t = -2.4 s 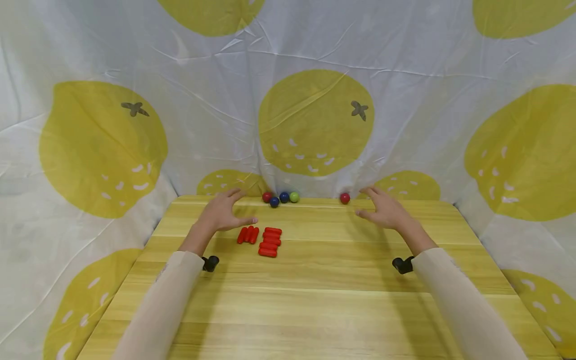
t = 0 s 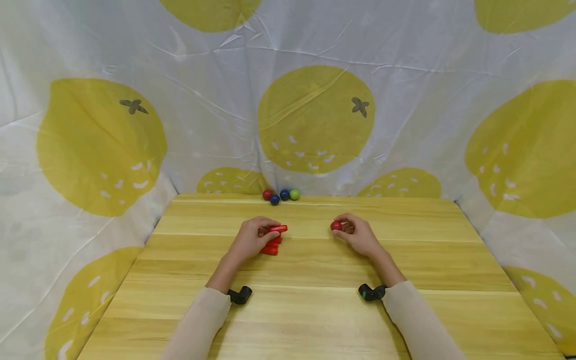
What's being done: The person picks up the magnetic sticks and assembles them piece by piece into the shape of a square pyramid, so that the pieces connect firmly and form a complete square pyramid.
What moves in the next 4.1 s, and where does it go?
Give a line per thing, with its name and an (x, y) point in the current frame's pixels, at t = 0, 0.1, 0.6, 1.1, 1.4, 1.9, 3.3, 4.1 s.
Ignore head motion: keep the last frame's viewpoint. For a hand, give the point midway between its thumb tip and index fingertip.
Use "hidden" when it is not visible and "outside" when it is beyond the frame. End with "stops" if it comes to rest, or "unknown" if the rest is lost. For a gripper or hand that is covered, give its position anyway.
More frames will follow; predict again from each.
red magnetic ball: (336, 227) (334, 228) (324, 233) (326, 236) (327, 237) (329, 237) stops
red magnetic stick: (278, 229) (286, 230) (307, 233) (312, 236) (314, 236) stops
left hand: (274, 231) (281, 232) (302, 235) (306, 237) (306, 238) (274, 225) (245, 216) (269, 203)
right hand: (329, 227) (326, 229) (318, 234) (311, 237) (311, 239) (313, 239) stops

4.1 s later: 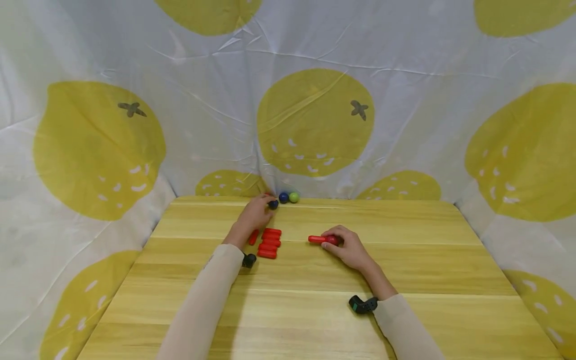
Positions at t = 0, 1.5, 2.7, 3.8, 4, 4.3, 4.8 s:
red magnetic ball: (331, 240) (332, 240) hidden (344, 264) (342, 265) (339, 266) (333, 268)
blue magnetic ball: (273, 204) (301, 240) (314, 238) (332, 237) stops
red magnetic stick: (317, 239) (318, 239) (328, 242) (340, 253) (338, 252) (336, 251) (332, 253)
red magnetic stick: hidden (243, 234) (243, 234) (242, 233) (244, 232) (253, 232) (287, 237)
left hand: (268, 206) (297, 243) (275, 231) (237, 234) (239, 232) (251, 233) (285, 239)
right hand: (316, 242) (317, 242) (317, 241) (324, 236) stops

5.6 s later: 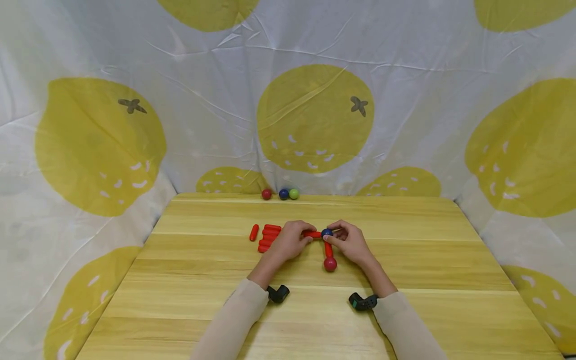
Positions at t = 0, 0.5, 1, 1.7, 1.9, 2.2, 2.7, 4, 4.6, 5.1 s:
red magnetic ball: (330, 265) (330, 262) (331, 264) (332, 264) (332, 264) (332, 264) (332, 264) (333, 266) (328, 268) (314, 270)
blue magnetic ball: (327, 234) (326, 235) (328, 234) (329, 235) (329, 234) (329, 235) (329, 234) (328, 236) (332, 237) (335, 247)
red magnetic ball: (266, 193) (266, 193) (266, 193) (266, 193) (267, 194) (265, 197) (264, 206) (300, 237) (303, 234) (317, 231)
red magnetic stick: (312, 235) (312, 234) (313, 233) (314, 233) (315, 232) (315, 233) (315, 234) (313, 237) (318, 236) (327, 239)
left hand: (309, 235) (310, 234) (303, 231) (263, 202) (265, 197) (263, 199) (264, 207) (298, 238) (291, 233) (262, 225)

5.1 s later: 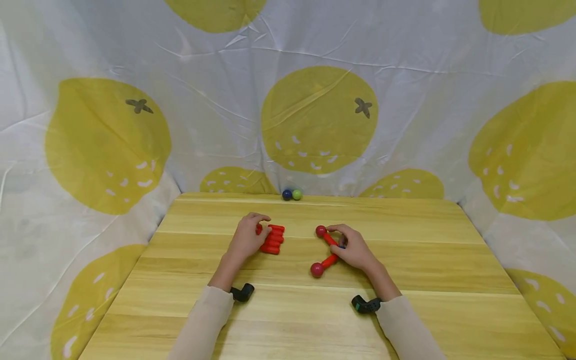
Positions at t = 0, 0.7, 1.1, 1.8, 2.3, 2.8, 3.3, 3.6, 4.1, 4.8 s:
red magnetic ball: (317, 270) (311, 271) (311, 270) (303, 270) stops
blue magnetic ball: (337, 248) (341, 262) (341, 262) (335, 267) stops
blue magnetic ball: (287, 194) (287, 194) (287, 194) (287, 194) (287, 194) (287, 194) (287, 194) (287, 194) (285, 196) (277, 210)
red magnetic stick: (329, 261) (327, 265) (326, 265) (319, 268) stops
red magnetic stick: (329, 240) (333, 244) (334, 244) (332, 255) stops
red magnetic stick: (258, 230) (253, 232) (279, 232) (309, 235) (312, 239) stops
left hand: (265, 225) (248, 233) (273, 234) (303, 237) (306, 240) (306, 240) (289, 215) (281, 201) (282, 200) (276, 211)
right hand: (323, 239) (323, 238) (324, 237) (320, 237) (317, 237) (311, 239) stops

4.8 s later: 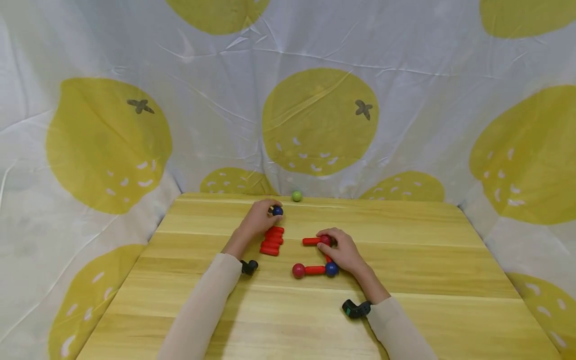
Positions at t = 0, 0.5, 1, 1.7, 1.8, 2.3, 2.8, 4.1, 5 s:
blue magnetic ball: (277, 211) (293, 232) (298, 239) stops
red magnetic stick: (269, 251) (269, 251) (269, 251) (269, 251) (269, 251) (268, 255) (272, 255) (299, 252) (299, 248)
left hand: (276, 212) (291, 233) (297, 241) (278, 238) (272, 242) (264, 259) (270, 259) (294, 250) (278, 238)
right hand: (312, 242) (314, 239) (314, 240) (314, 240) (314, 239) (314, 240) (314, 240) (314, 240) (320, 252)

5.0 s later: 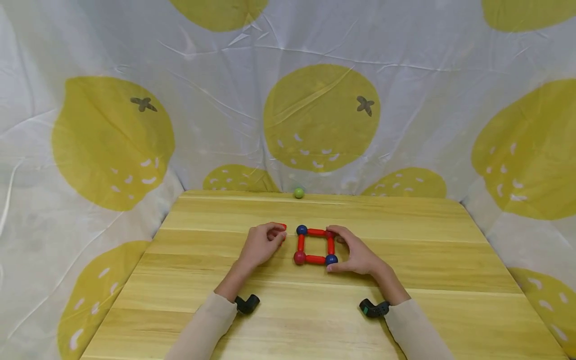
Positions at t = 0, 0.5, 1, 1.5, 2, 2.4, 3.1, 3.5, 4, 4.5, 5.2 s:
red magnetic ball: (300, 258) (301, 257) (303, 257) (302, 257) (310, 260) (319, 264) (332, 259) stops
blue magnetic ball: (331, 261) (333, 259) (334, 258) (334, 259) (340, 254) (343, 246) (331, 231) stops
red magnetic ball: (330, 234) (330, 232) (331, 232) (331, 231) (329, 228) (322, 226) (302, 229) stops
blue magnetic ball: (301, 231) (302, 230) (303, 230) (302, 230) (302, 232) (299, 241) (301, 256) stops
red magnetic stick: (315, 260) (317, 258) (319, 258) (319, 257) (324, 256) (332, 254) (331, 241) stops
red magnetic stick: (331, 246) (332, 244) (333, 244) (333, 244) (334, 240) (332, 236) (317, 230) stops
red magnetic stick: (317, 232) (317, 231) (318, 231) (318, 231) (316, 230) (311, 233) (302, 241) (302, 242) (302, 242) (303, 242) (303, 237)
red magnetic stick: (301, 244) (302, 242) (303, 243) (305, 246) (307, 248) (308, 251) (317, 257) stops
red magnetic stick: hidden (273, 242) (276, 243) (301, 243) (310, 248) (319, 252) (332, 250) stops
red magnetic stick: (278, 236) (278, 236) (278, 236) (278, 236) (278, 236) (278, 236) (278, 236) (278, 236) (275, 239) (285, 239) (303, 246)
left hand: (281, 234) (268, 246) (274, 248) (297, 245) (302, 250) (292, 245) (299, 259) (284, 244) (272, 241) (282, 242) (297, 247)

